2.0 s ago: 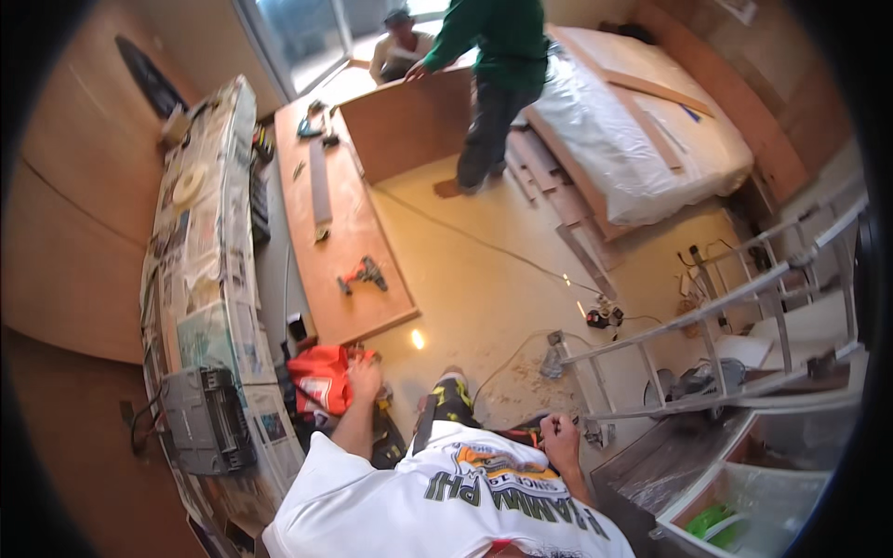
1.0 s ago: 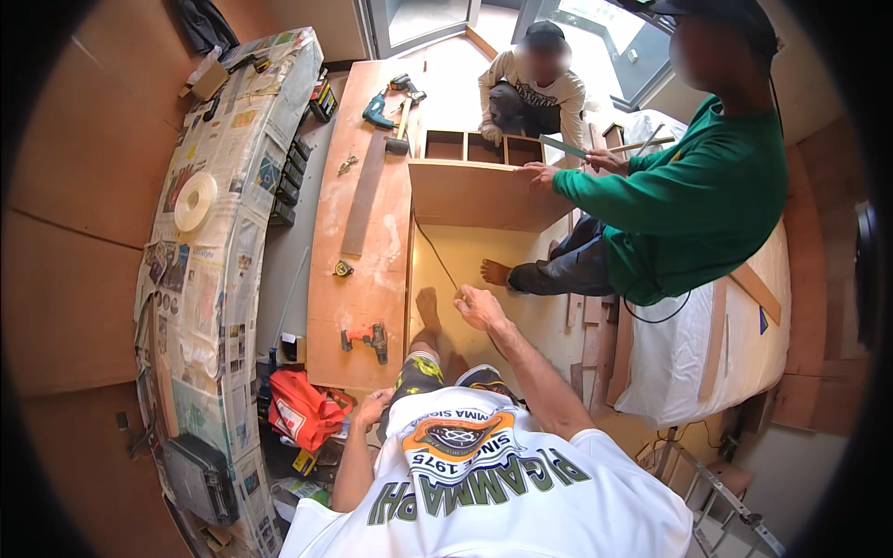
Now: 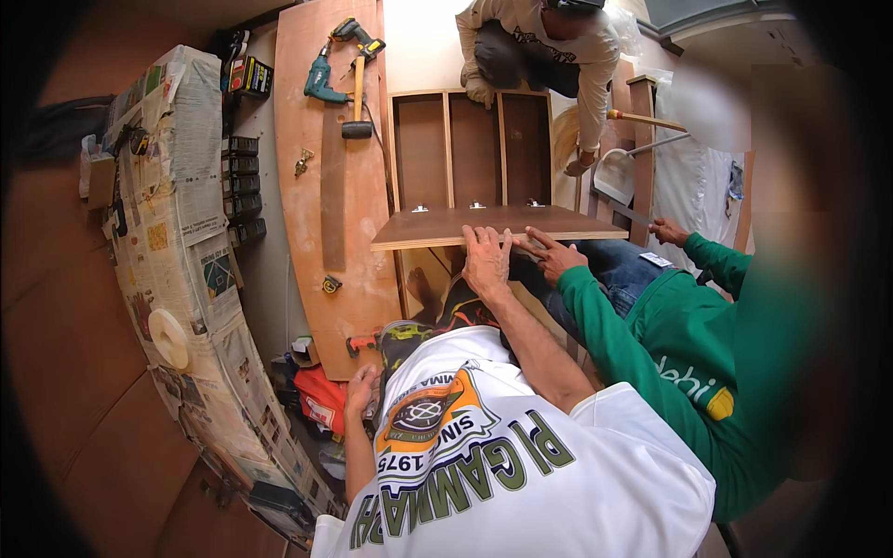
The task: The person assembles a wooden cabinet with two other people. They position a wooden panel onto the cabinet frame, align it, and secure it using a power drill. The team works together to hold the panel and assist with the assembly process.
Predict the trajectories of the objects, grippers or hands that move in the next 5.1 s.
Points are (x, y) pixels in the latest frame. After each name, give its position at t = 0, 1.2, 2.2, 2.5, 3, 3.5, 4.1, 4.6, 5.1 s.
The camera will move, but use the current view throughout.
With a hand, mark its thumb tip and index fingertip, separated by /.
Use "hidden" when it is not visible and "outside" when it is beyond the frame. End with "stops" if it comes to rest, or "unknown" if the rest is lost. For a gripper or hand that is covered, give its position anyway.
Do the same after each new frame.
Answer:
hinged wooden cabinet door panel: (491, 227) (487, 175) (464, 146) (458, 143) (465, 151) (475, 150) (459, 154) (458, 161) (468, 154)
left hand: (370, 367)/(372, 363) (366, 371)/(368, 371) (409, 405)/(409, 408) (413, 391)/(415, 395) (410, 330)/(405, 332) (457, 272)/(454, 272) (453, 267)/(452, 269) (451, 271)/(453, 272) (437, 287)/(438, 287)
right hand: (472, 255)/(467, 228) (467, 164)/(461, 159) (459, 106)/(453, 93) (451, 98)/(453, 86) (455, 96)/(461, 76) (470, 84)/(459, 82) (447, 99)/(461, 79) (448, 98)/(462, 80) (468, 161)/(494, 143)

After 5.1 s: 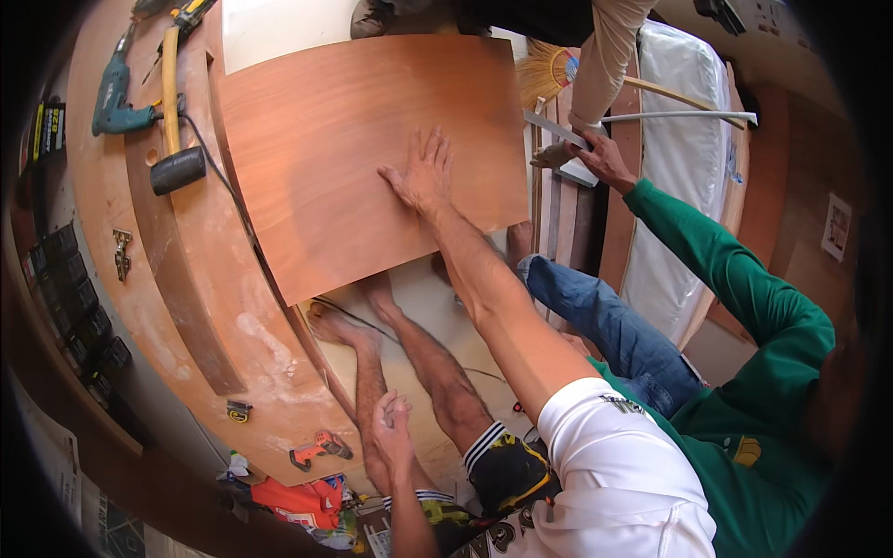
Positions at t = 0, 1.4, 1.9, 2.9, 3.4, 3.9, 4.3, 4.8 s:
hinged wooden cabinet door panel: (384, 156) (379, 154) (397, 152) (484, 348) (476, 345) (474, 346) (458, 344) (449, 354)
left hand: (399, 405)/(395, 395) (385, 434)/(371, 429) (387, 432)/(374, 429) unknown
right hand: (384, 169)/(424, 129) (475, 210)/(509, 205) (310, 107)/(329, 31) (471, 457)/(454, 452) (476, 458)/(454, 454) (478, 457)/(456, 453) (480, 452)/(462, 446) (478, 444)/(464, 439)

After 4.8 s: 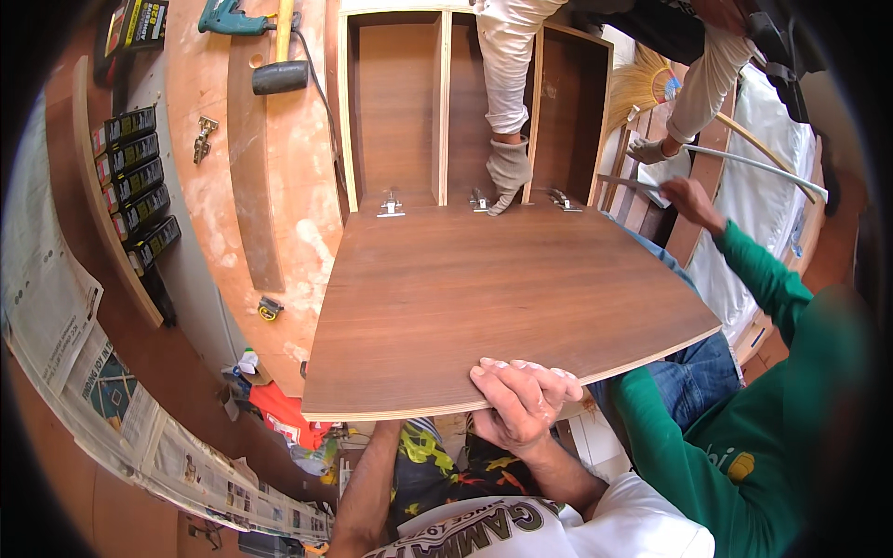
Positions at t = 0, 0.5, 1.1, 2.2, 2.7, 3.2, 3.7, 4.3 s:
hinged wooden cabinet door panel: (488, 296) (490, 297) (489, 295) (466, 289) (518, 293) (581, 303) (573, 299) (530, 320)
right hand: (486, 390)/(476, 376) (484, 389)/(476, 376) (485, 386)/(476, 374) (492, 364)/(484, 344) (494, 370)/(490, 344) (650, 354)/(668, 343) (628, 329)/(618, 299) (569, 309)/(563, 321)

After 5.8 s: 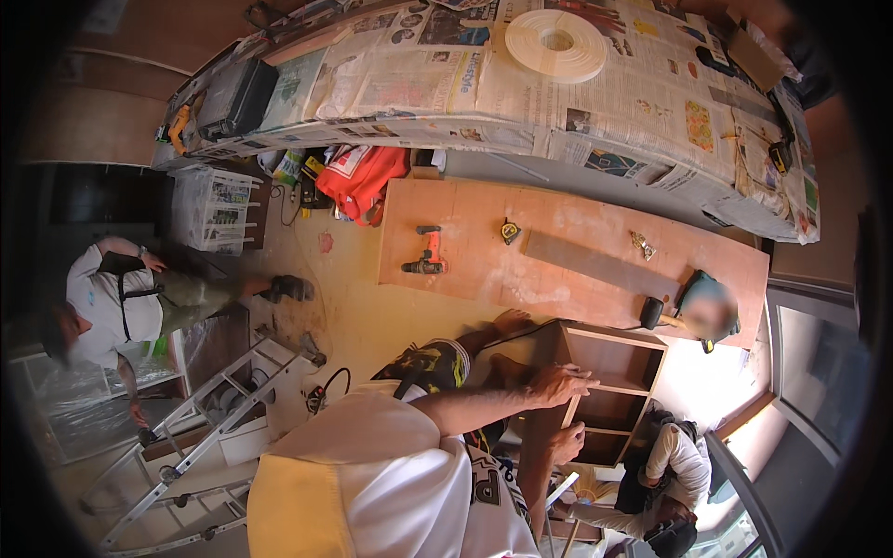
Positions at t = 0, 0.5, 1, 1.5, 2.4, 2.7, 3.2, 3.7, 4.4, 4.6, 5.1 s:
hinged wooden cabinet door panel: (562, 425) (543, 464) (563, 442) (547, 433) (561, 452) (550, 437) (543, 443) stops
left hand: (583, 393)/(594, 380) (572, 387)/(584, 376) (576, 379)/(583, 371) (585, 351)/(587, 346) (592, 334)/(595, 328) (587, 339)/(588, 323) stops
right hand: (584, 422)/(576, 425) (575, 421)/(564, 426) (574, 418)/(564, 424) (580, 392)/(570, 396) (568, 479)/(567, 490) (564, 413)/(571, 424) (556, 402)/(562, 409) (564, 395)/(565, 402) stops

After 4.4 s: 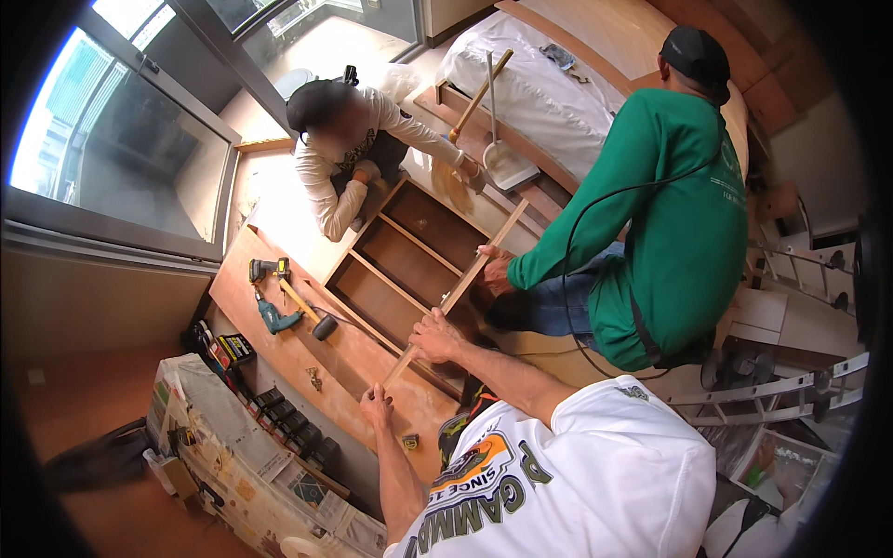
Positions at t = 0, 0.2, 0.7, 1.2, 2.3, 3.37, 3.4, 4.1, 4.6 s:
left hand: (377, 382)/(379, 385) (377, 382)/(378, 385) (376, 381)/(379, 385) (376, 382)/(380, 386) (379, 382)/(382, 386) (379, 381)/(381, 385) (380, 381)/(381, 385) (385, 382)/(383, 387) (432, 409)/(428, 411)

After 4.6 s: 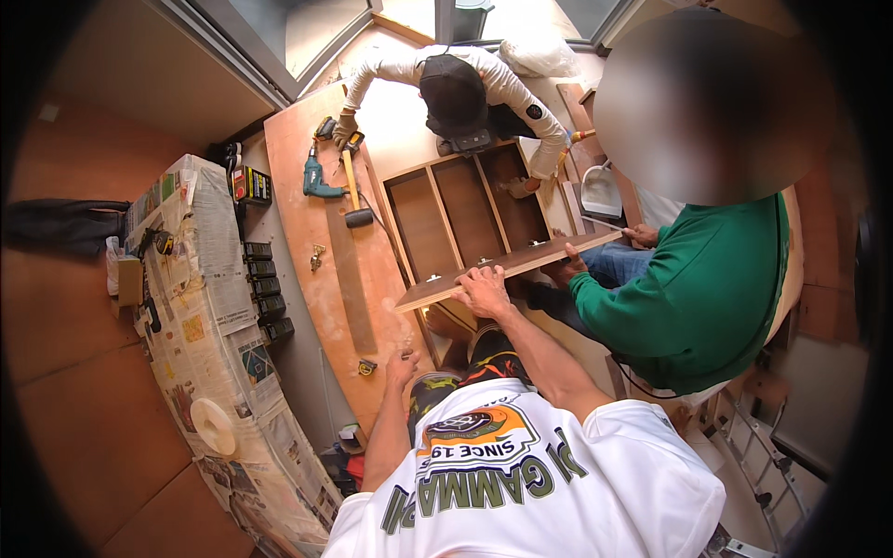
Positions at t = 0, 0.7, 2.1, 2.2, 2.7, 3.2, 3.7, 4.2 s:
hinged wooden cabinet door panel: (505, 269) (501, 268) (489, 265) (491, 265) (477, 268) (472, 261) stops
left hand: (418, 352)/(411, 351) (422, 346)/(418, 344) (380, 311)/(365, 317) (380, 296)/(368, 300) (426, 271)/(420, 272) (440, 262)/(435, 259) (442, 265)/(437, 261) (444, 270)/(438, 264)
right hand: (453, 296)/(459, 282) (455, 296)/(460, 282) (452, 292)/(462, 286) (456, 288)/(469, 284) (465, 289)/(475, 275) stops

